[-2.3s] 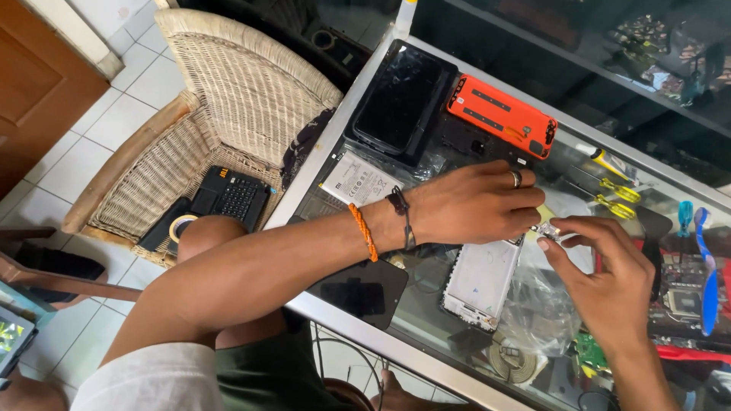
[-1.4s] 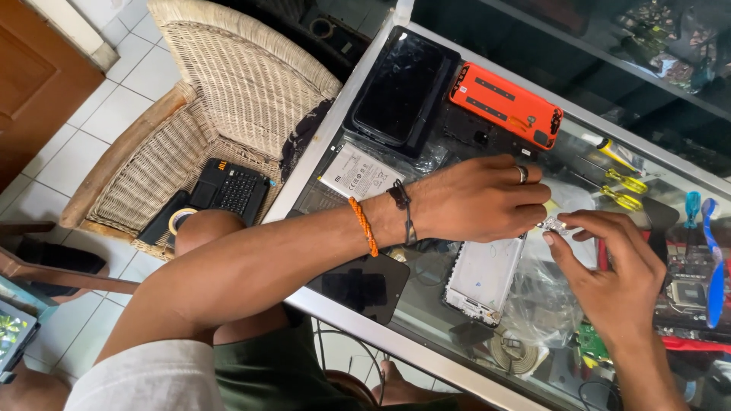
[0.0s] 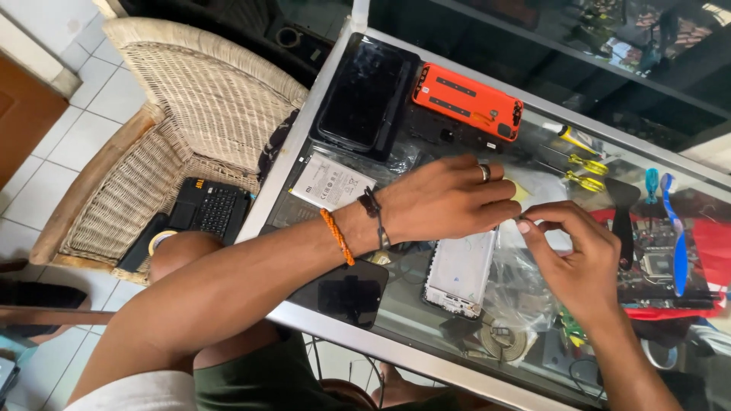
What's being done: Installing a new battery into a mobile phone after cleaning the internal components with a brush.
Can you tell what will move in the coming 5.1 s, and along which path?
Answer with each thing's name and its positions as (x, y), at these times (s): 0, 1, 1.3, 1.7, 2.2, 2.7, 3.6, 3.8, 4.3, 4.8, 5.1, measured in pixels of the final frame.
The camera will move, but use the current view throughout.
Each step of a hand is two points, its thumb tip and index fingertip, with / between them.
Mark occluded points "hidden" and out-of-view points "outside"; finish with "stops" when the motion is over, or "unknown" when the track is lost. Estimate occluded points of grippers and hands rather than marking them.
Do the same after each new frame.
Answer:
small phone circuit board: (527, 220) (526, 218) (541, 219) (493, 298) (466, 312) (466, 312) (465, 301) stops
left hand: (501, 197)/(499, 207) (504, 199)/(498, 210) (532, 229)/(529, 204) (526, 206)/(508, 213) (519, 212)/(508, 216) (520, 211)/(504, 216) (519, 213)/(501, 211) (492, 197)/(507, 187) (463, 215)/(493, 184) (464, 211)/(481, 190) (463, 211)/(480, 191)
right hand: (526, 222)/(528, 217) (519, 222)/(535, 210) (541, 221)/(557, 210) (492, 308)/(504, 290) (468, 319)/(476, 305) (466, 319)/(476, 303) (502, 314)/(509, 308) (576, 239)/(576, 235) (544, 204)/(533, 201) (534, 217)/(525, 209) (524, 228)/(516, 217)

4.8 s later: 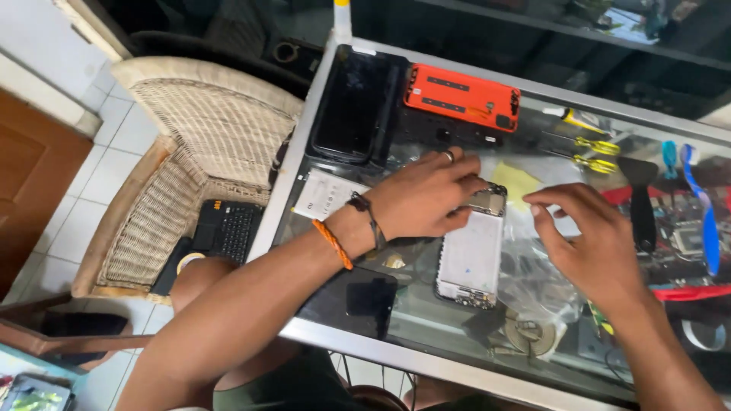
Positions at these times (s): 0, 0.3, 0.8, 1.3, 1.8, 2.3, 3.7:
left hand: (466, 208)/(482, 186) (465, 209)/(481, 186) (467, 207)/(479, 188) (468, 208)/(477, 187) (493, 198)/(459, 210) (485, 186)/(440, 207) (489, 190)/(441, 218)
right hand: (538, 208)/(528, 201) (527, 221)/(519, 211) (557, 212)/(545, 215) (567, 203)/(556, 197) (628, 222)/(640, 255) outside (634, 167)/(631, 162)

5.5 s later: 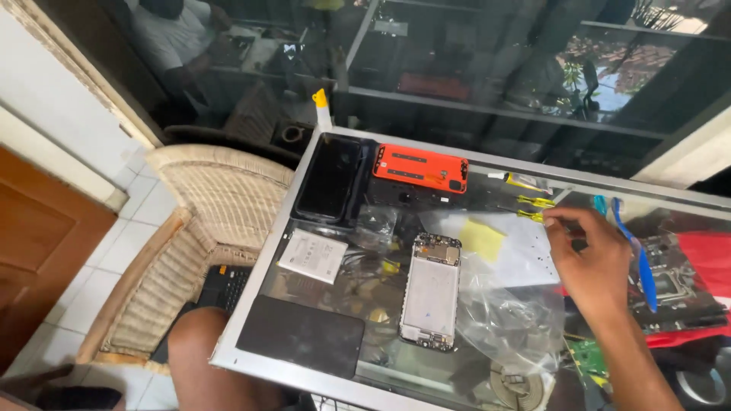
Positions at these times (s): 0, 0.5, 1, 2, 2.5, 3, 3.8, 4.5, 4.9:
right hand: (557, 222)/(548, 216) (551, 225)/(565, 179) (612, 221)/(594, 210) (572, 227)/(551, 219) (571, 226)/(551, 217) (592, 222)/(573, 215) (604, 245)/(593, 240) (588, 230)/(576, 222) (557, 234)/(547, 229)

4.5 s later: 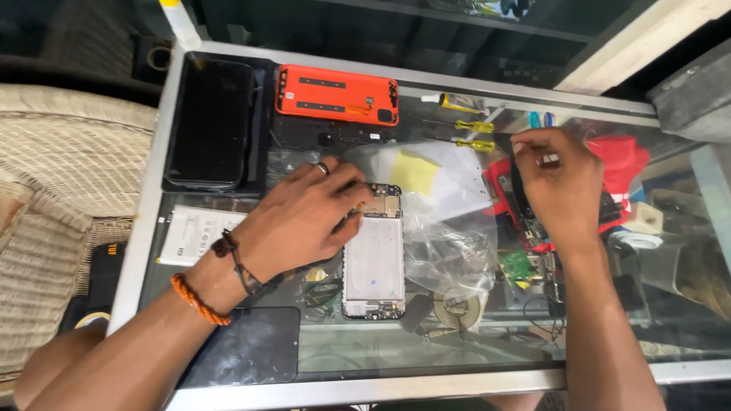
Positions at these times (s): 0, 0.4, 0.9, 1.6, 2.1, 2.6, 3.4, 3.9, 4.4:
white phone battery: (203, 236) (203, 236) (203, 236) (203, 236) (235, 258) (239, 260) (210, 246) (210, 246) (234, 249)
left hand: (357, 214)/(363, 202) (355, 215)/(364, 205) (361, 203)/(369, 193) (222, 233)/(253, 201) (206, 257)/(265, 223) (225, 292)/(267, 218) (356, 338)/(406, 196) (261, 263)/(181, 194) (268, 292)/(200, 195)
right hand: (526, 151)/(515, 143) (497, 160)/(487, 155) (561, 135)/(551, 130) (548, 132)/(539, 131) (538, 139)/(530, 137) (536, 141)/(529, 141) (500, 156)/(496, 154) (512, 148)/(508, 144) (489, 162)/(484, 158)

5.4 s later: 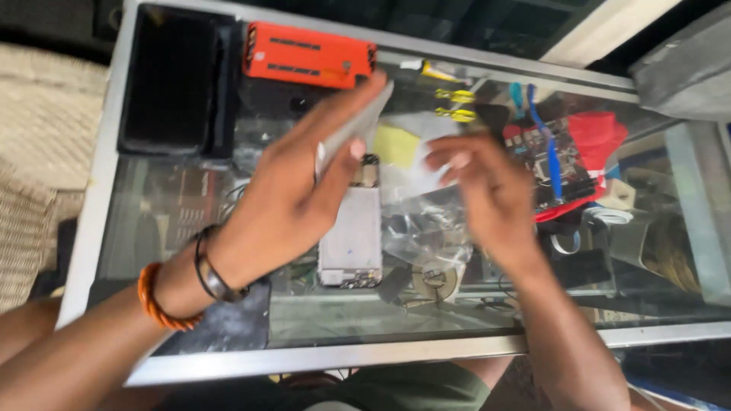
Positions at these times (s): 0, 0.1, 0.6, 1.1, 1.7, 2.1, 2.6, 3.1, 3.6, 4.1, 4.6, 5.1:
white phone battery: (355, 128) (324, 119) (246, 102) (240, 100) (242, 100) (275, 128) (283, 138) (298, 150) (299, 149) (290, 142) (283, 146) (288, 149)
blue toothbrush: (548, 143) (548, 143) (548, 143) (548, 143) (543, 139) (567, 78) (389, 177) (386, 174) (396, 170) (372, 183) (398, 162) (405, 155)
left hand: (360, 146)/(378, 80) (330, 132)/(350, 66) (237, 91)/(275, 43) (246, 95)/(258, 45) (249, 92)/(260, 45) (281, 127)/(314, 74) (286, 135)/(317, 86) (304, 147)/(326, 99) (302, 146)/(333, 100) (230, 111)/(314, 84) (278, 135)/(316, 87) (283, 135)/(319, 93)
right hand: (463, 153)/(432, 149) (485, 128)/(466, 127) (502, 112)/(488, 118) (609, 101)/(586, 97) (555, 134)/(549, 125) (571, 115)/(568, 98) (386, 204)/(388, 187) (402, 200)/(397, 177) (401, 203)/(407, 179) (384, 222)/(383, 193) (415, 188)/(418, 160) (415, 184)/(420, 157)

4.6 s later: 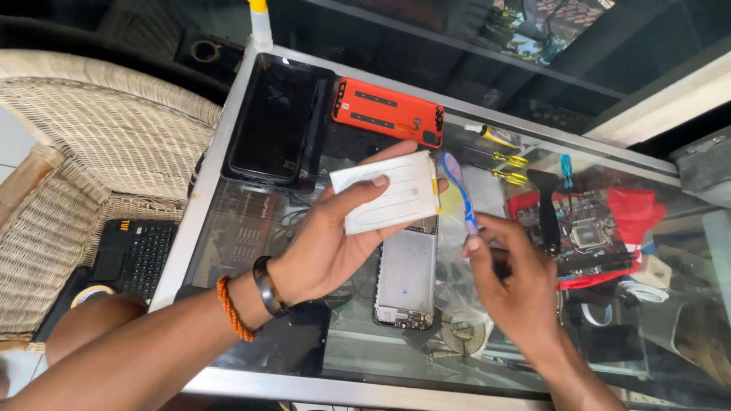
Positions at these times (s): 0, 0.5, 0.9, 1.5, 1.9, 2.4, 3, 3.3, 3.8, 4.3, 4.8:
white phone battery: (385, 192) (386, 194) (385, 190) (385, 191) (387, 190) (380, 181) (410, 231) (418, 242) (419, 236) (410, 222) (401, 198)
blue toothbrush: (469, 216) (477, 210) (506, 196) (492, 217) (496, 205) (442, 247) (503, 210) (495, 222) (496, 221) (600, 198) (629, 197)
left hand: (387, 183)/(413, 145) (389, 183)/(413, 150) (388, 182)/(412, 144) (385, 181)/(410, 144) (388, 184)/(411, 147) (381, 173)/(402, 135) (419, 227)/(442, 197) (425, 232)/(449, 201) (425, 225)/(451, 201) (413, 215)/(431, 186) (384, 178)/(421, 156)
right hand: (478, 240)/(483, 215) (479, 237)/(486, 214) (498, 231)/(510, 213) (491, 238)/(500, 216) (498, 231)/(509, 216) (467, 264)/(470, 242) (463, 256)/(458, 257) (467, 272)/(463, 272) (464, 263)/(462, 263) (591, 219)/(544, 214) (632, 208)/(620, 220)

